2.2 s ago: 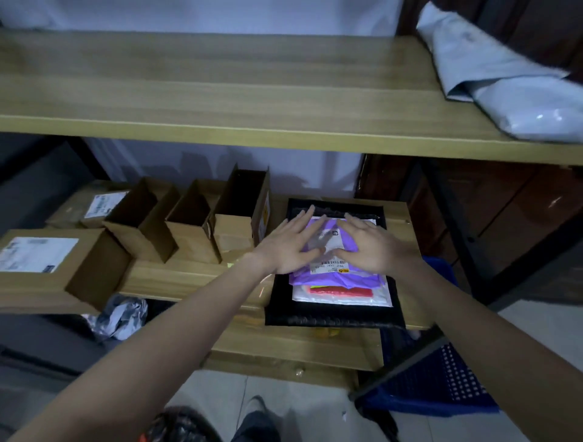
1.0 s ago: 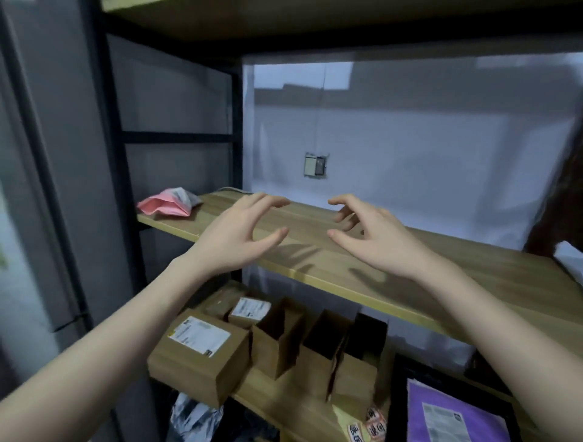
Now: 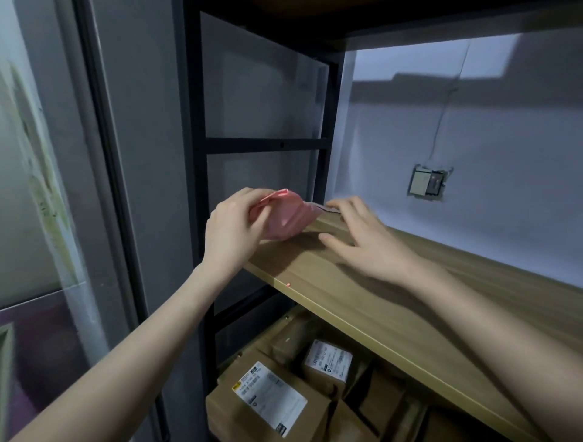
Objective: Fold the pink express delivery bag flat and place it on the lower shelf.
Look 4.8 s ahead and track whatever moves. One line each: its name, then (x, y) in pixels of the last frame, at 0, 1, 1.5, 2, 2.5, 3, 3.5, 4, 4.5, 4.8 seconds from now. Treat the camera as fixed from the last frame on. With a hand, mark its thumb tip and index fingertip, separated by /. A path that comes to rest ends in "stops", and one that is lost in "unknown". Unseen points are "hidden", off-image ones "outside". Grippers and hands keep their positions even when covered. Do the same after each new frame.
pink delivery bag: (286, 215) hidden hidden outside outside outside outside outside outside outside
left hand: (269, 200)/(279, 193) outside unknown

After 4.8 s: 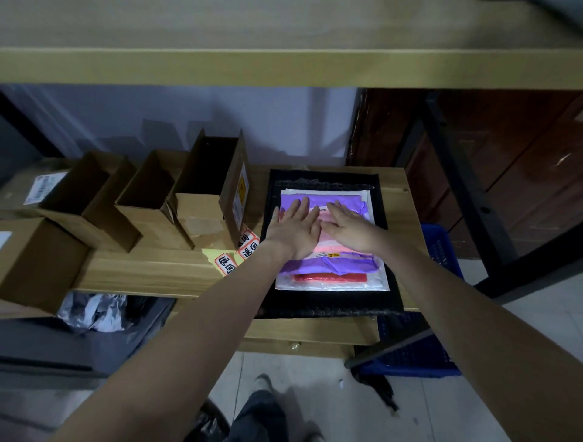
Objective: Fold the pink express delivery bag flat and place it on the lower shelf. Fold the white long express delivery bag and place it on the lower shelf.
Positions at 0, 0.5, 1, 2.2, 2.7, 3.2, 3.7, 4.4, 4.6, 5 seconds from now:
long white delivery bag: outside outside outside outside outside outside outside outside outside (263, 329)
left hand: (318, 220)/(317, 203) (305, 218)/(309, 178) (332, 69)/(380, 45) outside outside outside outside outside outside (241, 280)/(224, 230)
right hand: (321, 222)/(327, 202) (344, 208)/(335, 176) (423, 65)/(360, 72) outside outside unknown

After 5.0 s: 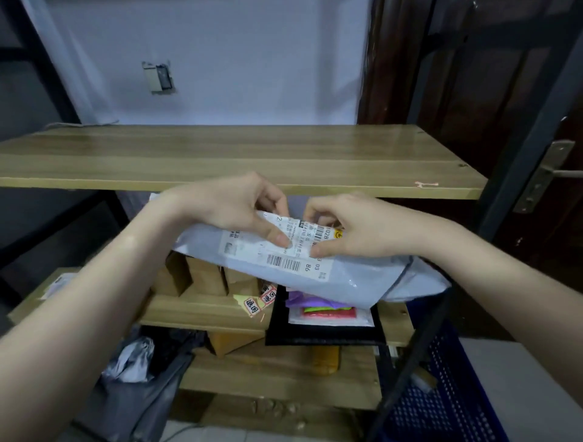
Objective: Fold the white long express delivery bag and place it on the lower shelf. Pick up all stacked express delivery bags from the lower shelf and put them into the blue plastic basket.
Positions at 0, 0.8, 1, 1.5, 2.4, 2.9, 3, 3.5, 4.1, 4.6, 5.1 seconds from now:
pink delivery bag: (322, 276) (322, 276) (322, 276) (317, 277) (319, 278) (329, 286) (335, 300) outside outside (558, 319) (496, 329)
long white delivery bag: (296, 255) (371, 266) (361, 278) (360, 288) (359, 284) (371, 282) (379, 292) (475, 372) outside outside (535, 332)
stack of purple, white and black delivery bags: (324, 314) (324, 314) (324, 314) (317, 303) (320, 306) (326, 307) (328, 318) (349, 368) outside (523, 328) (465, 342)
left hand: (289, 247)/(283, 234) (299, 275)/(295, 261) (312, 263)/(306, 257) (315, 279)/(278, 270) (318, 281)/(290, 267) (330, 290)/(291, 275) (335, 302)/(292, 286) outside/(305, 370) outside/(578, 276) (558, 322)/(505, 274) (497, 329)/(445, 306)
right hand: (304, 254)/(303, 232) (374, 266)/(381, 253) (356, 263)/(362, 267) (338, 279)/(375, 279) (343, 275)/(370, 282) (350, 283)/(383, 275) (354, 295)/(388, 285) (450, 431)/(491, 382) outside outside (538, 342)/(544, 334)

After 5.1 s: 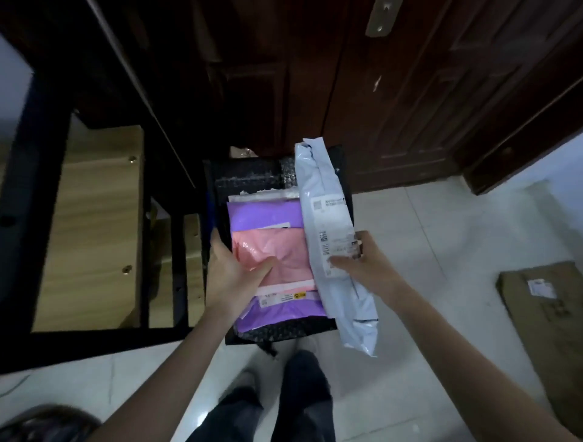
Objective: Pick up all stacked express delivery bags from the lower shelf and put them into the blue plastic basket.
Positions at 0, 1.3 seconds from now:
pink delivery bag: (274, 259) (267, 288)
long white delivery bag: (333, 242) (288, 274)
stack of purple, white and black delivery bags: (276, 251) (267, 283)
left hand: (279, 257)/(224, 228) (264, 285)/(245, 277)
right hand: (329, 260)/(344, 242) (285, 282)/(296, 274)

